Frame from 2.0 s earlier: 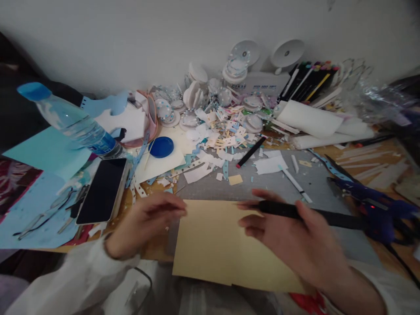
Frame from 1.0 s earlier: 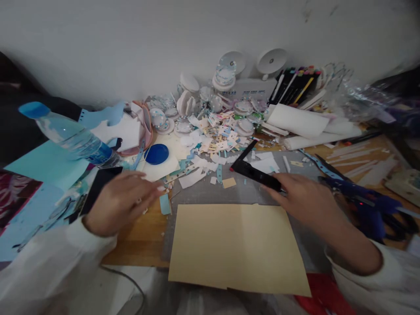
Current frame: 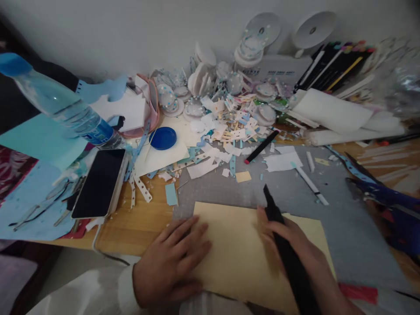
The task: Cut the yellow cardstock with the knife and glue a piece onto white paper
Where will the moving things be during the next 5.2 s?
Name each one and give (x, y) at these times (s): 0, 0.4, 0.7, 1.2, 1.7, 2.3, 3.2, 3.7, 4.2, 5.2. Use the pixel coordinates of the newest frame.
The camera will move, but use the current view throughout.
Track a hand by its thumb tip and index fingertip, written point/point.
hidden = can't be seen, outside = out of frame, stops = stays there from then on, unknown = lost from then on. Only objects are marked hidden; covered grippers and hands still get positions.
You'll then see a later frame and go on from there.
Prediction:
black craft knife: (287, 254) (268, 244) (274, 241) (275, 239) (272, 237) (270, 236) (307, 234) hidden hidden (222, 224)
yellow cardstock sheet: (261, 257) (264, 242) (264, 242) (264, 242) (264, 242) (264, 242) (264, 242) (254, 247) (259, 245) (259, 245)
left hand: (196, 280)/(209, 247) (207, 271)/(214, 229) (209, 270)/(214, 231) (210, 265)/(215, 234) (208, 264)/(214, 233) (207, 262)/(213, 231) (212, 269)/(213, 232) (221, 266)/(215, 217) (223, 264)/(215, 218) (209, 241)/(214, 220)
right hand: (275, 232)/(264, 221) (255, 242)/(247, 229) (262, 254)/(250, 245) (269, 254)/(251, 243) (264, 250)/(249, 243) (261, 244)/(250, 239) (291, 233)/(279, 223) unknown

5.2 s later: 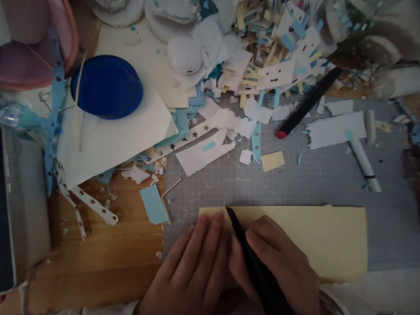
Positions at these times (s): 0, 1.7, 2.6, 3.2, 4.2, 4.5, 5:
black craft knife: (256, 267) hidden outside (260, 314) (261, 289) (261, 289) (257, 292)
left hand: (226, 269)/(229, 234) (223, 268)/(227, 231) (222, 291)/(224, 246) (228, 298)/(225, 249) (223, 282)/(226, 247) (223, 284)/(225, 246) (219, 285)/(224, 247)

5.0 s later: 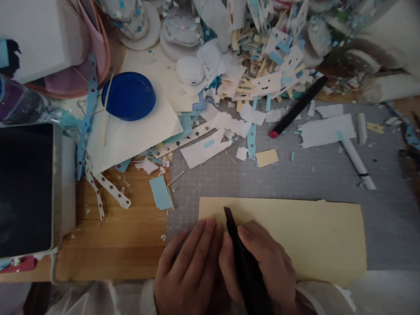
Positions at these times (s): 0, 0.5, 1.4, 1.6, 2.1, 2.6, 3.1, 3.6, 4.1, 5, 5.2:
black craft knife: (247, 267) (243, 271) (244, 272) (244, 272) (270, 277) (282, 277) (280, 275) (278, 274) (278, 273) (285, 273) (308, 268)
left hand: (214, 261)/(221, 233) (214, 262)/(221, 234) (216, 261)/(221, 234) (217, 261)/(222, 234) (222, 270)/(220, 232) (225, 268)/(222, 231) stops

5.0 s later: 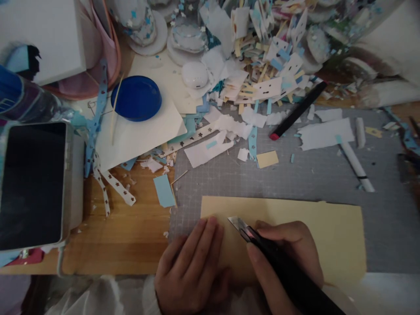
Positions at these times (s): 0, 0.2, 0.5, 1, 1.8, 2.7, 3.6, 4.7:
black craft knife: (283, 269) (306, 263) (315, 263) (321, 268) (308, 251) (306, 248) (305, 241) (296, 234)
left hand: (228, 265)/(221, 229) (228, 263)/(222, 229) (227, 264)/(222, 229) (228, 264)/(223, 230) (237, 284)/(225, 235) (234, 282)/(224, 236) (236, 271)/(224, 234) (231, 259)/(224, 233)
right hand: (252, 242)/(263, 239) (269, 233)/(284, 222) (272, 228)/(265, 200) (275, 228)/(268, 207) (266, 214)/(263, 198) (266, 213)/(262, 198) (271, 220)/(266, 201) (264, 219)/(262, 199)

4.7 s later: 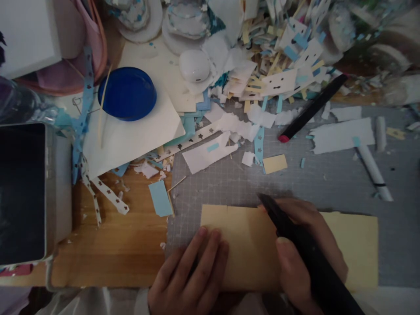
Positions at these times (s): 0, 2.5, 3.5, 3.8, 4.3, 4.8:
black craft knife: (310, 257) hidden (343, 277) (315, 297) (294, 276) (295, 275)
left hand: (233, 275)/(226, 244) (235, 289)/(226, 247) (224, 279)/(227, 249) (218, 280)/(226, 254) (217, 287)/(225, 253) (219, 285)/(226, 253)

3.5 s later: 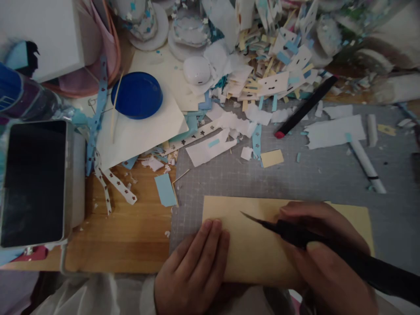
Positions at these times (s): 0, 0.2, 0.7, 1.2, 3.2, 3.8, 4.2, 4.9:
black craft knife: (331, 253) (304, 265) (286, 250) (287, 249) (309, 250) (323, 245) (331, 247) (394, 288)
left hand: (225, 266)/(227, 238) (219, 266)/(226, 243) (218, 271)/(226, 242) (220, 270)/(226, 242) (223, 265)/(227, 236) (221, 260)/(226, 235) (231, 265)/(226, 235) (208, 232)/(219, 207)
right hand: (289, 234)/(288, 219) (256, 247)/(268, 243) (233, 231)/(246, 228) (234, 232)/(245, 229) (251, 236)/(266, 235) (265, 228)/(279, 231) (262, 225)/(277, 230) (332, 240)/(332, 240)

